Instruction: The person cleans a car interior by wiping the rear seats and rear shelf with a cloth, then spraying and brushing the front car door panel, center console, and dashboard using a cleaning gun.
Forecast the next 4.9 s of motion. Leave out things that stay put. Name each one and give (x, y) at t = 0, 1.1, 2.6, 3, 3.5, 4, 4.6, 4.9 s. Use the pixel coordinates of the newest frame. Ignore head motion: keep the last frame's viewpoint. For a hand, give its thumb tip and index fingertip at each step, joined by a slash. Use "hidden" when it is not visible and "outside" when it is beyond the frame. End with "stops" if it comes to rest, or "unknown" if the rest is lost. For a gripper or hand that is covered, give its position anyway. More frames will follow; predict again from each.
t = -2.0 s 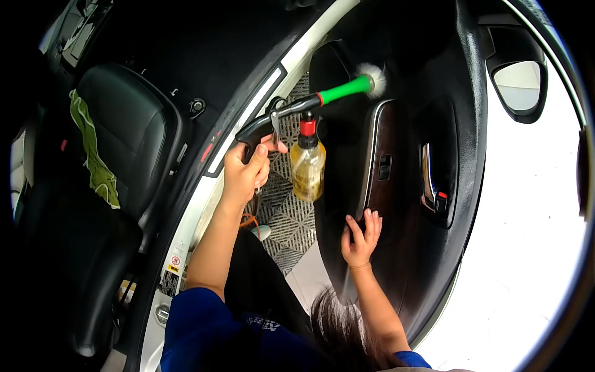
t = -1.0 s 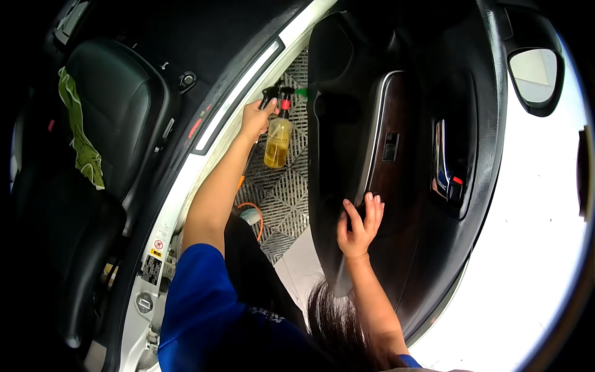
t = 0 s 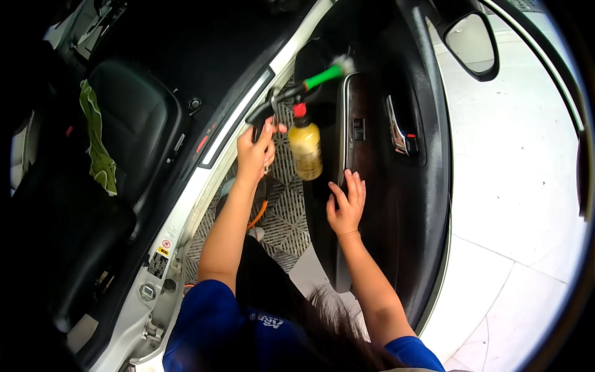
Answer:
cleaning spray gun with green brush nozzle and bottle: (297, 107) (372, 195) (348, 126) (364, 126) (366, 107) (347, 167) (365, 204) (354, 266)
chrome interior door handle: (395, 126) (395, 126) (379, 126) (376, 121) (381, 127) (396, 125) stops
left hand: (268, 124)/(276, 119) (333, 222)/(329, 211) (309, 157)/(305, 155) (328, 154)/(324, 141) (324, 104)/(320, 108) (331, 167)/(317, 168) (355, 217)/(341, 204) (349, 274)/(341, 254)
right hand: (336, 196)/(333, 184) (323, 306)/(326, 297) (376, 168)/(383, 151) (361, 132)/(360, 132) (351, 149)/(351, 153) (321, 273)/(320, 264) (332, 307)/(334, 299) (333, 314)/(334, 306)

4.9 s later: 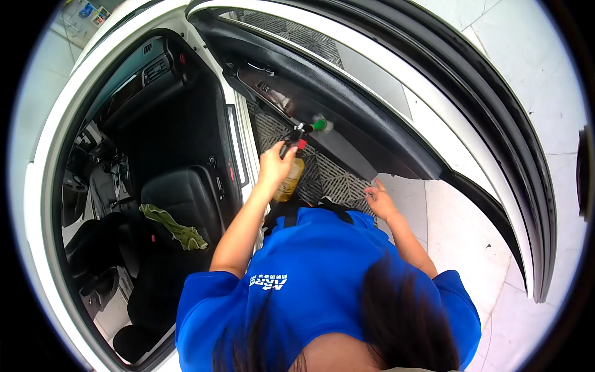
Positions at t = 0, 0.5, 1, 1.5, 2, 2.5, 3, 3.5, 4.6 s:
cleaning spray gun with green brush nozzle and bottle: (298, 142) (294, 142) (356, 202) (332, 185) (282, 163) (320, 201) (245, 128) (257, 116) (261, 138)
left hand: (294, 147)/(286, 143) (287, 151)/(287, 151) (351, 209)/(346, 202) (330, 203)/(324, 190) (286, 178)/(280, 176) (312, 215)/(308, 207) (246, 142)/(249, 140) (259, 119)/(261, 121) (259, 149)/(264, 148)
right hand: (367, 197)/(366, 191) (368, 210)/(366, 203) (370, 223)/(368, 217) (377, 228)/(375, 223) (380, 228)/(378, 222) (373, 215)/(369, 211) (310, 139)/(301, 128) stops

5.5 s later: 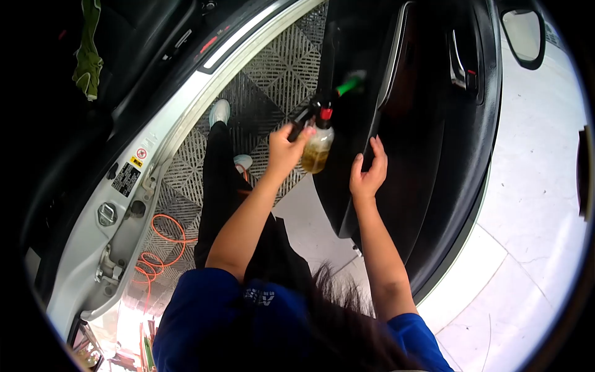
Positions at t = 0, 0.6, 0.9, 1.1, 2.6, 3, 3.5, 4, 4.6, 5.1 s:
cleaning spray gun with green brush nozzle and bottle: (322, 114) (327, 98) (315, 150) (297, 165) (289, 140) (290, 34) outside (285, 137) (286, 86) (284, 107)
left hand: (311, 130)/(312, 130) (329, 109)/(323, 109) (309, 167)/(302, 164) (276, 182)/(282, 174) (275, 152)/(275, 152) (268, 42)/(273, 51) outside/(285, 5) (269, 132)/(271, 138) (269, 89)/(272, 94) (264, 110)/(269, 115)

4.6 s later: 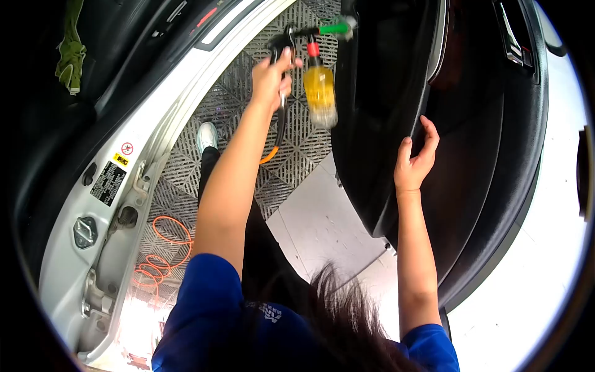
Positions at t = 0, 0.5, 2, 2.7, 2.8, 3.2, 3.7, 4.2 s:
cleaning spray gun with green brush nozzle and bottle: (310, 51) (307, 77) (310, 215) (315, 252) (317, 273) (308, 235) (287, 122) outside
left hand: (288, 54)/(291, 62) (282, 80)/(287, 88) (283, 214)/(290, 218) (283, 263)/(288, 258) (284, 290)/(288, 286) (305, 303)/(296, 254) (269, 114)/(278, 90) outside
right hand: (409, 137)/(424, 119) (409, 137)/(424, 119) (412, 140)/(427, 123) (360, 273)/(361, 265) (350, 274)/(352, 264) (296, 292)/(309, 267) (295, 219)/(301, 188) outside

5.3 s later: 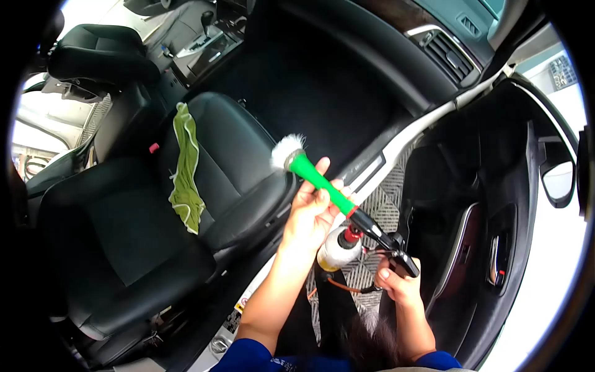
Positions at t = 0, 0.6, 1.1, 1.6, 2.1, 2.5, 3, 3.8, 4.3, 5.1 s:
cleaning spray gun with green brush nozzle and bottle: (356, 226) (331, 235) (323, 212) (302, 193) (259, 144) (177, 112) (106, 164) (132, 152) (143, 145) (154, 135)
green cloth with white trim: (186, 174) (186, 174) (186, 174) (186, 174) (186, 174) (189, 173) (192, 206) stops
left hand: (322, 189)/(329, 163) (267, 167)/(272, 196) (285, 179)/(295, 165) (263, 163)/(276, 145) (236, 152)/(238, 144) (209, 164)/(197, 156) (237, 204)/(214, 211) stops
right hand: (380, 269)/(375, 255) (364, 281)/(362, 271) (359, 260)/(362, 258) (341, 240)/(346, 216) (291, 174)/(298, 153) (180, 99)/(197, 102) (109, 172)/(112, 165) (140, 164)/(141, 160) (151, 156)/(153, 155) (161, 149)/(164, 140)

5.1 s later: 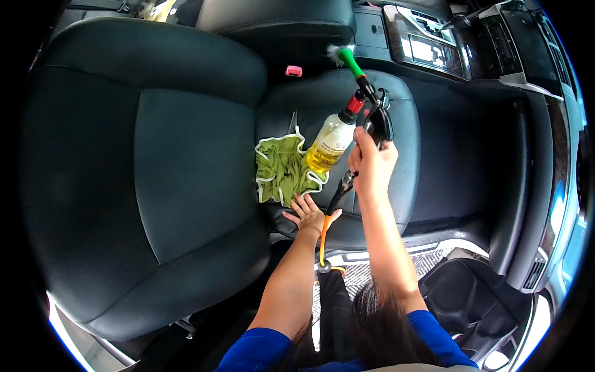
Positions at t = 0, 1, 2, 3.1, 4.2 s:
cleaning spray gun with green brush nozzle and bottle: (359, 98) (308, 98) (293, 99) (345, 92) (466, 108)
left hand: (341, 212)/(302, 194) (339, 213)/(303, 195) (336, 211)/(304, 195) (340, 212)/(300, 194) (368, 135)/(350, 124)
right hand: (359, 130)/(363, 117) (316, 144)/(319, 124) (294, 116)/(297, 104) (361, 122)/(354, 114) (475, 130)/(473, 116)

